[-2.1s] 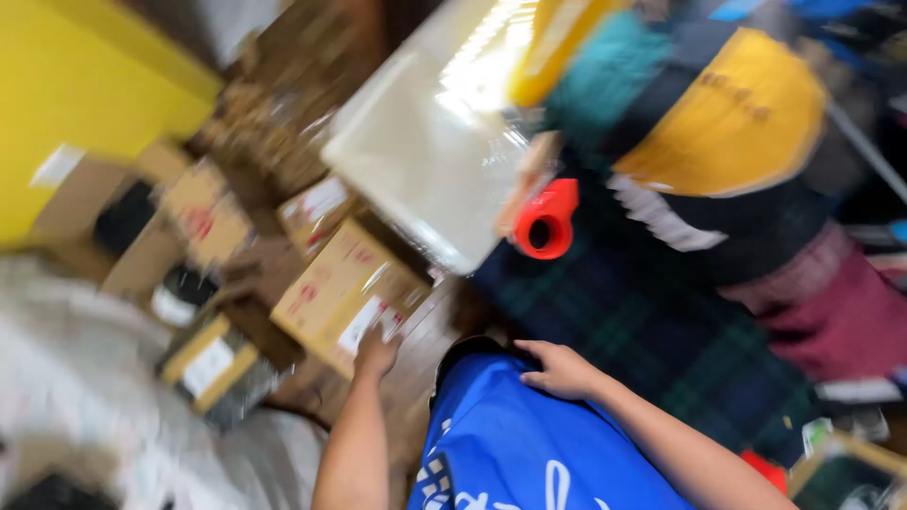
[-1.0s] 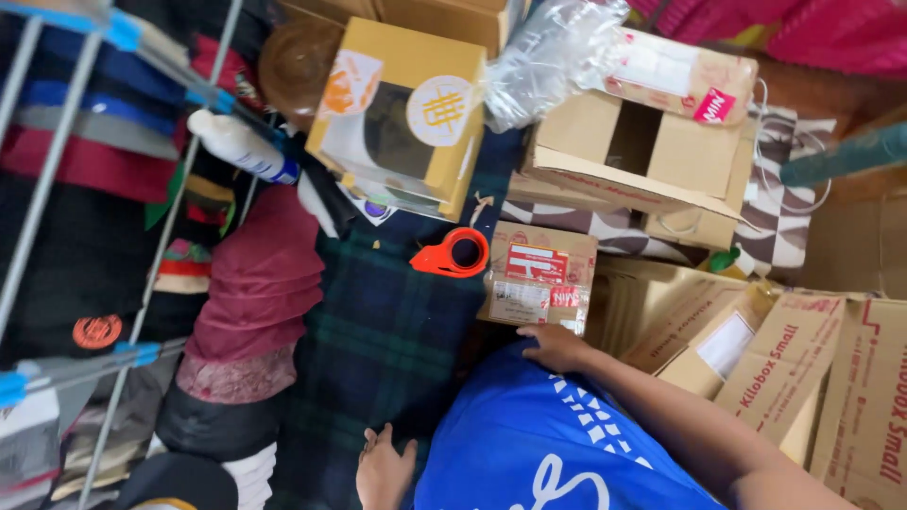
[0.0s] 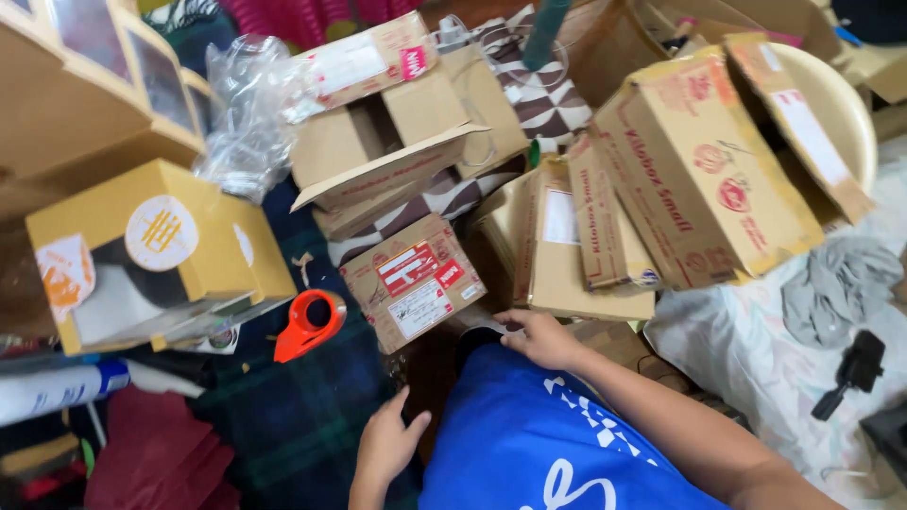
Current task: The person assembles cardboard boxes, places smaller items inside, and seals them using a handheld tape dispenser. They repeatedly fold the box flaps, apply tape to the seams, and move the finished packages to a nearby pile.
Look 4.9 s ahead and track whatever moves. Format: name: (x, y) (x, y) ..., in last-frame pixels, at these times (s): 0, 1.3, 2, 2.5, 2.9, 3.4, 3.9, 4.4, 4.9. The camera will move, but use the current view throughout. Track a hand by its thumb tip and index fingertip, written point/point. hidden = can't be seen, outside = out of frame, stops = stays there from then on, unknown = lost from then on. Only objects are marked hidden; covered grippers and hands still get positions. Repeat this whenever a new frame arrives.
brown LBC cardboard shipping box: (723, 167) (635, 136) (325, 465) (334, 485) outside outside (317, 500) outside outside
left hand: (426, 413)/(405, 387) (467, 180)/(424, 128) outside outside outside outside outside outside outside
right hand: (504, 340)/(494, 319) (670, 269)/(681, 252) (321, 463)/(264, 425) (335, 458)/(273, 442) (374, 470)/(291, 490) (389, 487)/(384, 497) (449, 451)/(410, 428) (369, 492)/(282, 456) (364, 484)/(280, 463)

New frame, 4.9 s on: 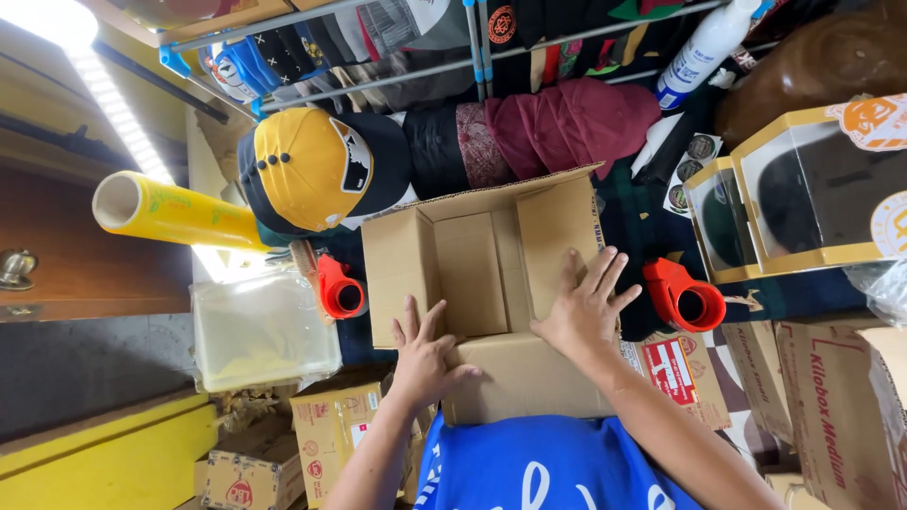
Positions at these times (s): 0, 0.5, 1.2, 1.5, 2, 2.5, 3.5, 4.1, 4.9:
brown LBC cardboard shipping box: (482, 276) (506, 277) (481, 321) (503, 301) (501, 264) (506, 253) (505, 244) stops
yellow windowed cap box: (825, 184) (825, 184) (825, 184) (825, 184) (825, 184) (825, 184) (906, 185) (521, 274) (504, 266)
left hand: (483, 376)/(464, 341) (465, 358)/(446, 366) (454, 372)/(432, 323) (445, 269)/(450, 206) (450, 225)/(454, 187) (497, 303)/(503, 265) (839, 153)/(816, 111) (418, 273)/(439, 253) (467, 312)/(450, 268)
right hand: (528, 323)/(575, 254) (672, 296)/(679, 269) (589, 342)/(596, 295) (597, 346)/(603, 327) (594, 303)/(626, 275) (869, 229)/(852, 256) (890, 264)/(879, 276) (597, 313)/(594, 253) (565, 288)/(571, 284)

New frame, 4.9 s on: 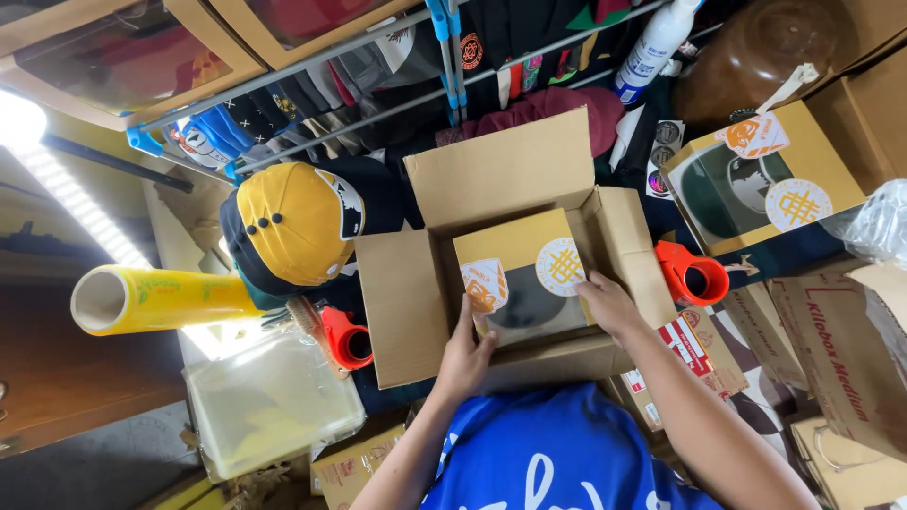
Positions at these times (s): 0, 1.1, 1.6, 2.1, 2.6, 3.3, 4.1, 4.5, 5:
brown LBC cardboard shipping box: (513, 262) (536, 274) (530, 275) (532, 260) (523, 262) (526, 279) (588, 296) (565, 295) (557, 297)
yellow windowed cap box: (524, 279) (547, 263) (547, 263) (547, 263) (547, 263) hidden hidden hidden hidden
left hand: (496, 332)/(467, 291) (495, 389)/(502, 352) (466, 399)/(492, 364) (471, 348)/(452, 321) (501, 347)/(466, 318) (492, 341)/(431, 300) (524, 258)/(498, 224) (528, 244)/(507, 217) (524, 239)/(510, 216)
right hand: (580, 287)/(582, 281) (644, 331)/(651, 314) (663, 346)/(609, 331) (615, 316)/(627, 287) (587, 263)/(630, 193) (575, 266)/(587, 209) (632, 335)/(718, 304) (627, 355)/(675, 317) (624, 361)/(610, 310)

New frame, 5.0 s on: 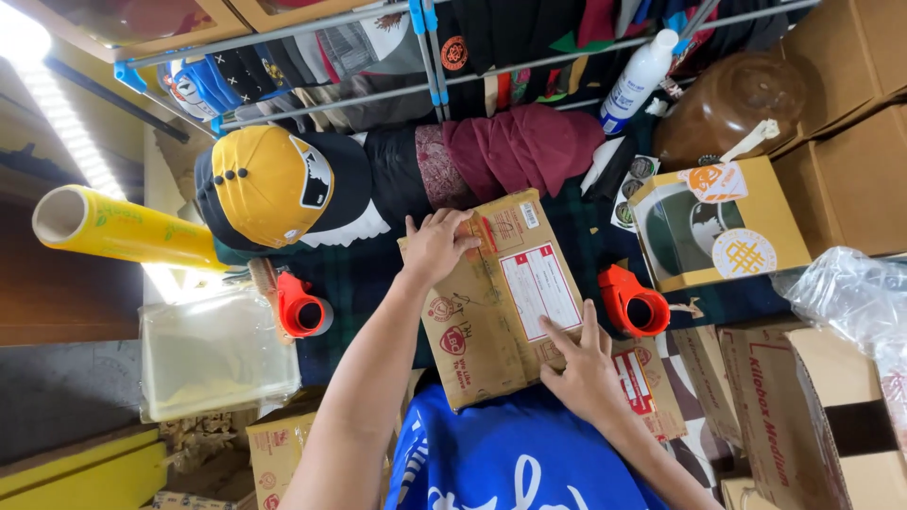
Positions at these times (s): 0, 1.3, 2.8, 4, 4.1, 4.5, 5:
brown LBC cardboard shipping box: (496, 297) (500, 297) (488, 276) (492, 295) (489, 288) (490, 287) (496, 289)
red tape dispenser: (633, 303) (633, 289) (505, 320) (499, 291) (499, 290) (493, 281) (499, 297)
left hand: (477, 237)/(470, 214) (503, 254)/(477, 211) (488, 268)/(486, 280) (472, 214)/(478, 222) (463, 233)/(479, 220) (462, 261)/(481, 221) (474, 290)/(488, 234)
right hand: (544, 369)/(542, 318) (630, 320)/(630, 322) (505, 336)/(506, 335) (496, 306)/(510, 327) (495, 306)/(511, 326) (489, 287)/(507, 315) (489, 305)/(510, 332)

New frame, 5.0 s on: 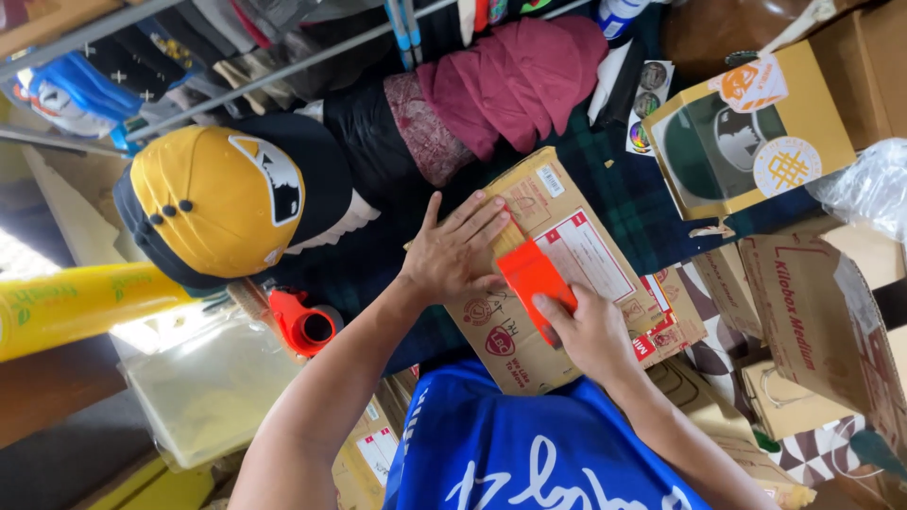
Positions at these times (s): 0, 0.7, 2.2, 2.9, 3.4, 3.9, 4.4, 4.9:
red tape dispenser: (537, 285) (585, 357) (626, 438) (620, 416) (689, 346) (682, 216) (659, 221) (659, 221)
left hand: (505, 281)/(508, 213) (531, 290)/(535, 249) (559, 297)/(538, 237) (562, 300)/(540, 237) (561, 298)/(536, 234) (554, 292)/(535, 232) stops
right hand: (530, 299)/(555, 319) (587, 370)/(616, 392) (626, 454)/(648, 472) (596, 426)/(619, 441) (684, 363)/(697, 371) (659, 247)/(683, 252) (609, 290)/(619, 262) (539, 397)/(579, 351)

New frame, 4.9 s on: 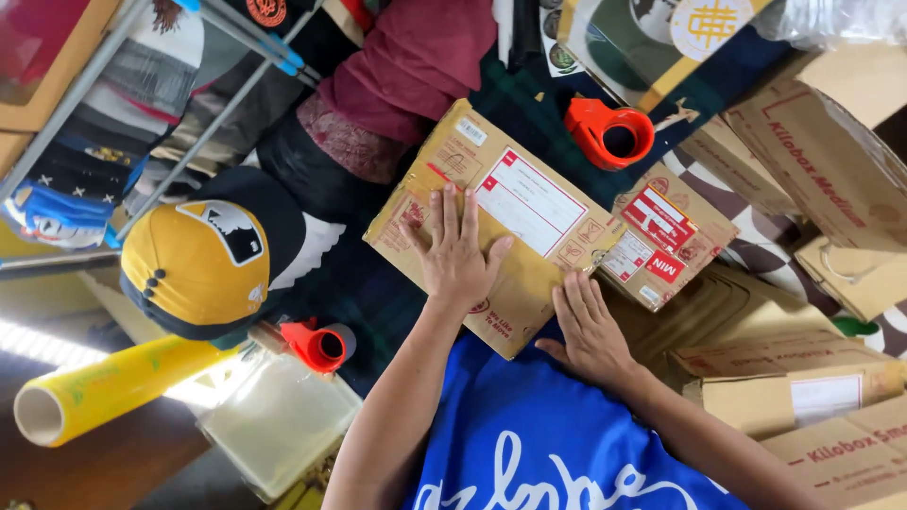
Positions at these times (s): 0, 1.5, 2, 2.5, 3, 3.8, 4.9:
brown LBC cardboard shipping box: (489, 227) (454, 248) (465, 234) (462, 234) (461, 236) (461, 236) (469, 224)
red tape dispenser: (609, 133) (609, 133) (609, 133) (603, 129) (580, 159) (632, 259) (629, 283)
left hand: (511, 236)/(469, 190) (401, 296)/(351, 280) (413, 293)/(364, 289) (537, 197)/(517, 154) (497, 114)/(523, 120) (460, 79)/(464, 87) (499, 123)/(456, 62)
right hand: (531, 344)/(553, 287) (491, 199)/(507, 177) (503, 182)/(514, 148) (590, 170)/(607, 148) (595, 192)/(593, 189) (650, 285)/(670, 297) (639, 305)/(649, 317)

